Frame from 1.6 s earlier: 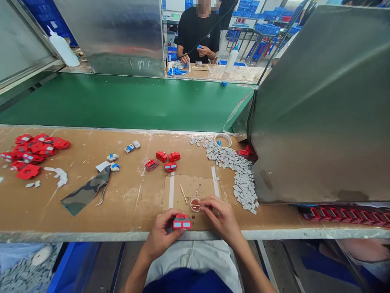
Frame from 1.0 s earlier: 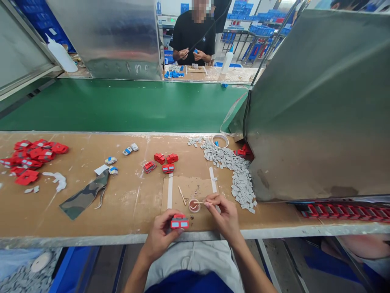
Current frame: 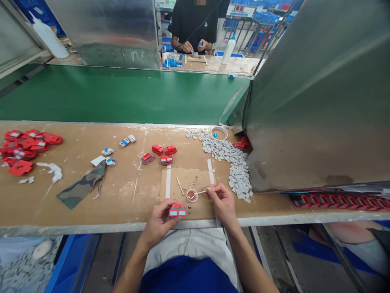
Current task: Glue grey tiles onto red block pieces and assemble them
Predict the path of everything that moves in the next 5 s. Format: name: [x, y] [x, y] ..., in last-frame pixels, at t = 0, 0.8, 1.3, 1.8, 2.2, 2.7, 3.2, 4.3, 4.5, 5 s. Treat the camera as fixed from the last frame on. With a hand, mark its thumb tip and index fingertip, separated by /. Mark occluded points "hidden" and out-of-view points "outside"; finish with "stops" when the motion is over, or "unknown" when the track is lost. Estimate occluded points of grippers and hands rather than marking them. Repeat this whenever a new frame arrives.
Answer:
red block piece with windows: [177, 211] [184, 215] [184, 214] [184, 214] [185, 214] [183, 214] [181, 213] [180, 213] [180, 214] [181, 220]
thin glue applicator stick: [199, 193] [190, 208] [190, 208] [190, 207] [191, 207] [200, 194] [195, 199] stops
small grey tile: hidden hidden hidden hidden hidden hidden hidden hidden [222, 159] [211, 208]
left hand: [182, 216]/[181, 209] [185, 218]/[186, 210] [184, 218]/[186, 210] [183, 218]/[185, 210] [183, 218]/[185, 210] [184, 219]/[185, 210] [183, 218]/[183, 210] [181, 219]/[182, 209] [181, 219]/[182, 205] [183, 225]/[183, 213]
right hand: [208, 188]/[211, 195] [193, 208]/[197, 215] [191, 208]/[195, 216] [191, 208]/[192, 216] [190, 207]/[193, 215] [208, 193]/[209, 198] [216, 171]/[214, 165] [224, 162]/[221, 163] [225, 162]/[221, 163] [210, 207]/[209, 204]

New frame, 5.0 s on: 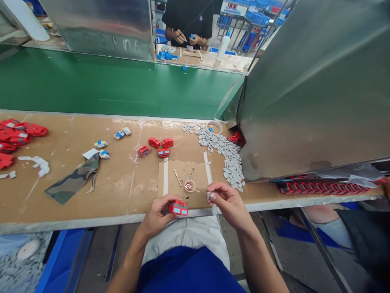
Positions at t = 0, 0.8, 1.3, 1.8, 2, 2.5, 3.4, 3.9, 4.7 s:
red block piece with windows: [179, 209] [179, 215] [179, 216] [180, 213] [180, 213] [180, 213] [182, 216] [183, 219] [182, 213]
small grey tile: [209, 195] [185, 210] [185, 210] [185, 209] [185, 210] [185, 209] [187, 214] [186, 217] [185, 213]
left hand: [182, 214]/[181, 203] [181, 217]/[184, 205] [182, 218]/[184, 208] [182, 215]/[183, 205] [182, 215]/[183, 205] [181, 215]/[183, 205] [184, 216]/[188, 210] [182, 217]/[190, 214] [181, 222]/[183, 213]
right hand: [209, 194]/[207, 192] [184, 208]/[185, 213] [187, 210]/[191, 223] [188, 210]/[184, 213] [189, 209]/[185, 209] [192, 212]/[186, 210] [189, 213]/[186, 214] [185, 215]/[189, 223] [186, 219]/[184, 210]

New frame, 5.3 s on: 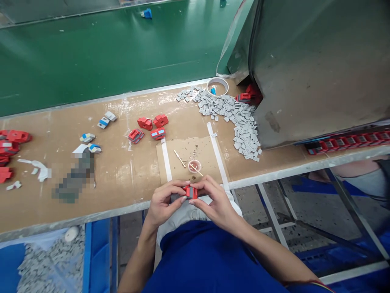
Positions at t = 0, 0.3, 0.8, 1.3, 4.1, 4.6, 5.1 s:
red block piece with windows: [191, 193] [191, 193] [192, 194] [192, 194] [325, 147] [314, 149] [314, 149]
red block piece with windows: [136, 137] [136, 137] [136, 137] [136, 137] [136, 137] [136, 135] [151, 168]
left hand: [185, 198]/[187, 196] [185, 198]/[187, 195] [185, 199]/[186, 196] [190, 202]/[192, 185] unknown
right hand: [188, 201]/[189, 190] [189, 200]/[190, 192] [188, 201]/[190, 193] [194, 198]/[192, 192] [317, 147]/[318, 145] unknown

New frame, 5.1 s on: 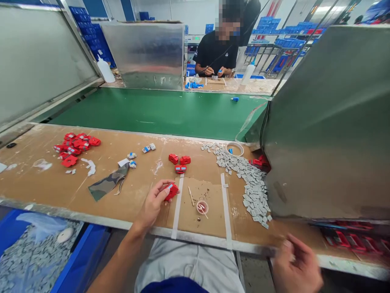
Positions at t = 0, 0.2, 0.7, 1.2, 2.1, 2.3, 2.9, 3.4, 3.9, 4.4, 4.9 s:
red block piece with windows: [171, 192] [179, 200] [184, 214] [188, 220] [189, 221] [189, 221] [187, 220] [186, 220] [186, 220] [187, 225] [187, 231]
thin glue applicator stick: [204, 212] [204, 212] [207, 206] [211, 209] [195, 216] [196, 217] [207, 211] stops
small grey tile: hidden hidden hidden hidden hidden hidden hidden hidden [231, 190] [234, 209] [193, 226]
left hand: [172, 186]/[174, 184] [180, 192]/[184, 194] [190, 219]/[189, 212] [192, 224]/[192, 217] [191, 224]/[193, 218] [191, 224]/[193, 217] [190, 223]/[191, 216] [189, 223]/[190, 217] [189, 225]/[188, 206] [189, 231]/[192, 217] [190, 236]/[191, 222]

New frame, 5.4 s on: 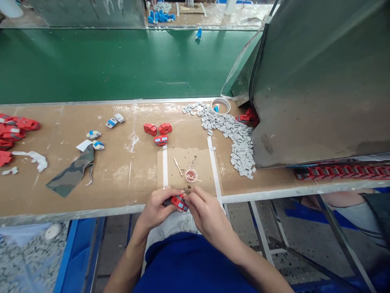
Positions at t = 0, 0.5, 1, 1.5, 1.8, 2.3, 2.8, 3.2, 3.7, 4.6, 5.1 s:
red block piece with windows: [179, 203] [181, 207] [181, 212] [181, 214] [182, 207] [183, 200] [184, 202] [180, 199] [181, 202] [298, 182] [308, 176]
small grey tile: [184, 197] [185, 203] [186, 207] [186, 209] [185, 205] [183, 199] [184, 203] [183, 203] [181, 204] hidden hidden
left hand: [183, 205]/[183, 196] [183, 208]/[187, 201] [183, 210]/[192, 204] [182, 209]/[189, 210] [180, 208]/[182, 203] [176, 203]/[179, 202] [176, 204]/[176, 206] [180, 207]/[184, 191] [184, 210]/[190, 194] [173, 199]/[178, 191] unknown
right hand: [187, 199]/[185, 210] [186, 203]/[186, 208] [185, 210]/[192, 214] [184, 212]/[191, 215] [184, 209]/[184, 199] [182, 206]/[179, 192] [180, 206]/[179, 201] [184, 205]/[186, 197] [187, 205]/[185, 207] [303, 186]/[299, 190] [305, 173]/[301, 173]

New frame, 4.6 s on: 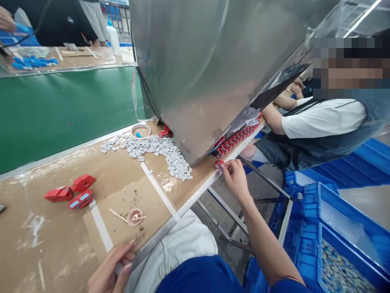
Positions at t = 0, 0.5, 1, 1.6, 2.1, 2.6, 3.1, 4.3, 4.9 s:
red block piece with windows: [219, 164] [224, 156] stops
red block piece with windows: [81, 199] [81, 199] [81, 199] [59, 228] [91, 261] [100, 262] [122, 254] [122, 257] [120, 254]
thin glue applicator stick: [140, 218] [140, 218] [140, 218] [140, 218] [140, 218] [140, 216] [144, 214] [120, 249] [139, 216]
right hand: [222, 166]/[223, 169] [221, 155]/[220, 156] [218, 168]/[217, 168] [196, 180]/[198, 178] [149, 222]/[141, 218] [139, 215]/[142, 219] [148, 207]/[154, 212] [121, 245]/[128, 252] [141, 216]/[139, 220]

